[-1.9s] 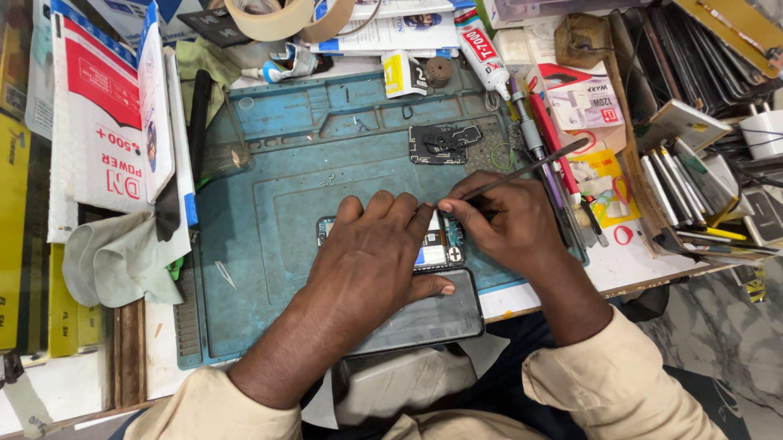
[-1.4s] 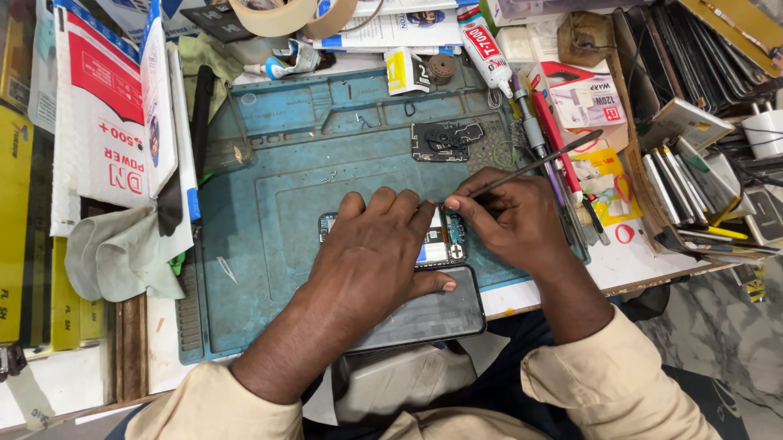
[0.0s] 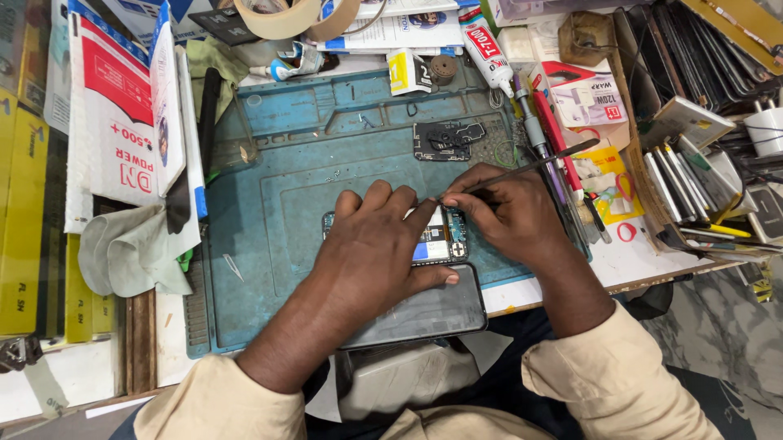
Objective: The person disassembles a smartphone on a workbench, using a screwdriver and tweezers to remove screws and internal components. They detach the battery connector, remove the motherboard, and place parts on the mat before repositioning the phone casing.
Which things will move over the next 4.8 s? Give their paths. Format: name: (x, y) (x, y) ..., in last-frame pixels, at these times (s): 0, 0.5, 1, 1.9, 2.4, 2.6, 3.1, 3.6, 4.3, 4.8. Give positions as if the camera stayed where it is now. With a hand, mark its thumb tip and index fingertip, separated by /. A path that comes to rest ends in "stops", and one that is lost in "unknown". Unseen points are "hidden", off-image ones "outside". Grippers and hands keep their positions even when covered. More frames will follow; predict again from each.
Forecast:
thin metal pry tool: (519, 171) (524, 190) (501, 192) (459, 226) (407, 257) (429, 254) (435, 255) (448, 280) stops
opened smartphone with exposed battery: (396, 237) (402, 265) (372, 266) (335, 301) (319, 313) (344, 292) (374, 281) (389, 286) stops
left hand: (453, 289)/(434, 206) (378, 271)/(382, 222) (320, 262)/(346, 240) (292, 298)/(321, 278) (289, 302)/(304, 284) (329, 284)/(342, 267) (356, 278)/(375, 261) (375, 282)/(395, 264) (368, 285)/(388, 269) (365, 280)/(377, 270)
right hand: (449, 198)/(449, 198) (453, 215)/(452, 215) (437, 222)/(437, 223) (398, 255)/(400, 257) (364, 251)/(356, 243) (382, 251)/(378, 245) (398, 253)/(398, 247) (410, 262)/(409, 257) stops

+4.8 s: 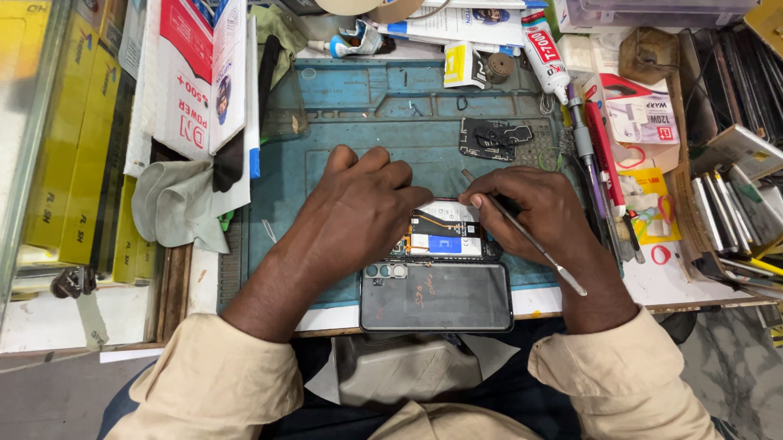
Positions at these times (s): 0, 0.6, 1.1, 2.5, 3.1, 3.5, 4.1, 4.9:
thin metal pry tool: (522, 231) (447, 242) (406, 251) (410, 220) (445, 188) (468, 115) (475, 129) (482, 145)
opened smartphone with exposed battery: (432, 230) (376, 234) (359, 246) (361, 219) (384, 198) (396, 204) (417, 226) (423, 239)
left hand: (409, 213)/(427, 204) (360, 213)/(374, 200) (343, 227)/(350, 207) (382, 272)/(344, 190) (420, 254)/(356, 171) (419, 259)/(376, 178) (429, 279)/(397, 201) (436, 293)/(402, 212)
right hand: (473, 199)/(471, 199) (409, 217)/(399, 204) (377, 229)/(363, 213) (368, 202)/(364, 185) (390, 170)/(391, 163) (411, 148)/(395, 144) (426, 192)/(428, 177) (432, 206)/(434, 196)

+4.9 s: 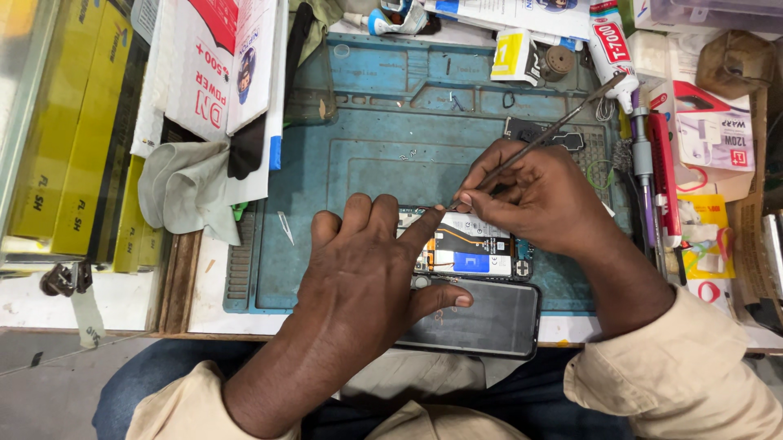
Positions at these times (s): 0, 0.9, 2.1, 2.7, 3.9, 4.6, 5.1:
thin metal pry tool: (536, 141) (530, 154) (409, 166) (367, 135) (346, 144) (323, 151) (322, 156)
opened smartphone with exposed battery: (456, 243) (453, 262) (336, 314) (295, 287) (271, 291) stops
left hand: (465, 306)/(435, 209) (462, 326)/(434, 227) (287, 303)/(308, 256) (243, 274)/(267, 234) (195, 259)/(221, 227) (203, 258)/(223, 230) (204, 260)/(226, 232)
right hand: (467, 204)/(470, 193) (458, 214)/(466, 202) (326, 241)/(341, 221) (283, 208)/(295, 193) (276, 211)/(288, 200) (244, 215)/(258, 206) (247, 218)/(262, 210)

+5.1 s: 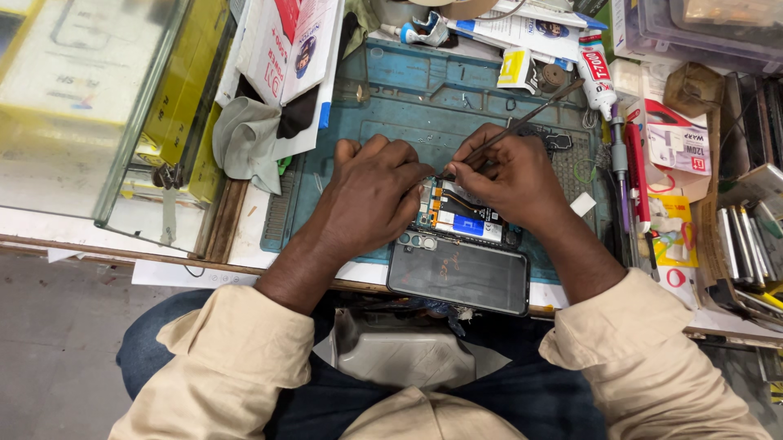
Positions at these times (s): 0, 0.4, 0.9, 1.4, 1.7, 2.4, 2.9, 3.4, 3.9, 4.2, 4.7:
thin metal pry tool: (510, 128) (518, 131) (539, 129) (537, 137) (535, 148) (555, 155) (556, 161) (557, 164) (580, 161) (583, 164) (559, 168)
opened smartphone with exposed battery: (459, 213) (463, 216) (468, 219) (475, 224) (477, 225) (485, 236) (488, 242) (493, 244) (495, 238) (491, 230) (487, 234)
dark phone back cover: (459, 273) (459, 273) (459, 273) (459, 273) (459, 273) (459, 273) (459, 273) (459, 273) (481, 292) (478, 281) (480, 295)
left hand: (417, 190)/(430, 174) (419, 197)/(437, 180) (435, 209)/(451, 187) (437, 218)/(458, 192) (453, 233)/(461, 198) (462, 244)/(471, 207) (468, 255)/(473, 214) (492, 289)/(479, 213) (490, 273)/(477, 206) (487, 261)/(471, 196) (482, 267)/(467, 205)
right hand: (448, 165)/(456, 162) (449, 166)/(457, 164) (466, 167)/(474, 161) (471, 178)/(479, 170) (474, 187)/(485, 179) (489, 192)/(497, 183) (491, 200)/(500, 191) (496, 205)/(503, 198) (506, 190)/(514, 182) (506, 189)/(515, 181) (489, 196)/(497, 187)

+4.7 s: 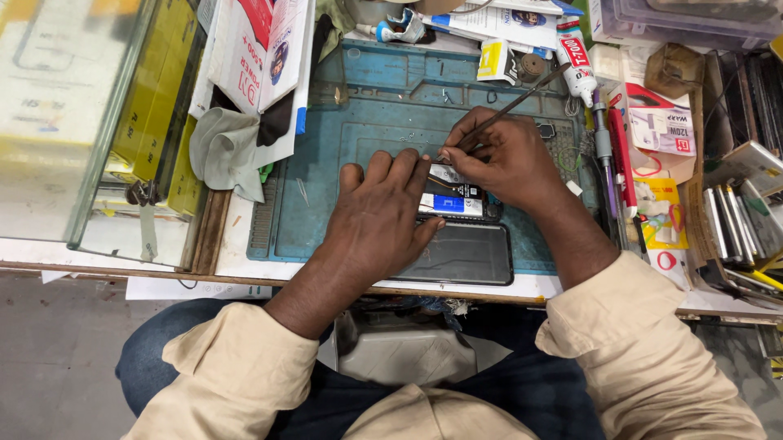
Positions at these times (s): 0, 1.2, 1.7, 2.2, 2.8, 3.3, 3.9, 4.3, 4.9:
thin metal pry tool: (503, 112) (502, 122) (504, 123) (504, 125) (502, 129) (507, 135) (535, 135) (517, 139) (529, 144)
opened smartphone with exposed battery: (440, 192) (440, 201) (441, 204) (442, 206) (447, 209) (451, 212) (458, 217) stops
left hand: (438, 226)/(419, 163) (438, 234)/(418, 173) (438, 236)/(418, 175) (439, 239)/(419, 179) (445, 242)/(426, 176) (449, 246)/(430, 179) (454, 250)/(443, 168) (454, 251)/(441, 157) (459, 254)/(444, 195)
right hand: (434, 148)/(442, 138) (433, 157)/(442, 148) (434, 158)/(443, 150) (436, 161)/(447, 152) (444, 167)/(453, 158) (444, 169)/(452, 161) (458, 165)/(466, 156) (447, 172)/(454, 161) (464, 179)/(472, 168)

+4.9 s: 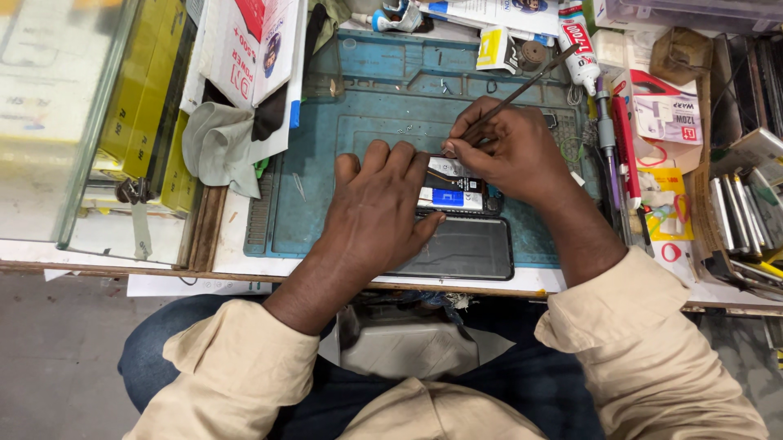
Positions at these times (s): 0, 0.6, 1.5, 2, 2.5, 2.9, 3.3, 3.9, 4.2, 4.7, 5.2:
thin metal pry tool: (508, 101) (510, 98) (562, 86) (560, 96) (555, 102) (546, 109) (541, 114) (537, 121) (605, 98) (630, 88) hidden
opened smartphone with exposed battery: (440, 186) (443, 185) (452, 185) (454, 194) (453, 198) (455, 199) (454, 203) (457, 206) (455, 206) (454, 200) (449, 209)
left hand: (437, 221)/(421, 160) (438, 221)/(433, 155) (448, 223)/(446, 155) (457, 191)/(449, 168) (427, 192)/(451, 168) (442, 199)/(441, 191) (443, 202)/(457, 178) (440, 210)/(458, 175) (444, 213)/(459, 176) (506, 244)/(456, 190) (498, 266)/(455, 198)
right hand: (440, 142)/(449, 130) (446, 142)/(455, 133) (490, 134)/(498, 124) (486, 145)/(496, 134) (483, 152)/(491, 141) (475, 156)/(484, 144) (474, 164)/(484, 155) (476, 166)/(484, 155) (537, 106)/(543, 104) (587, 85)/(584, 92) (567, 156)/(583, 124)

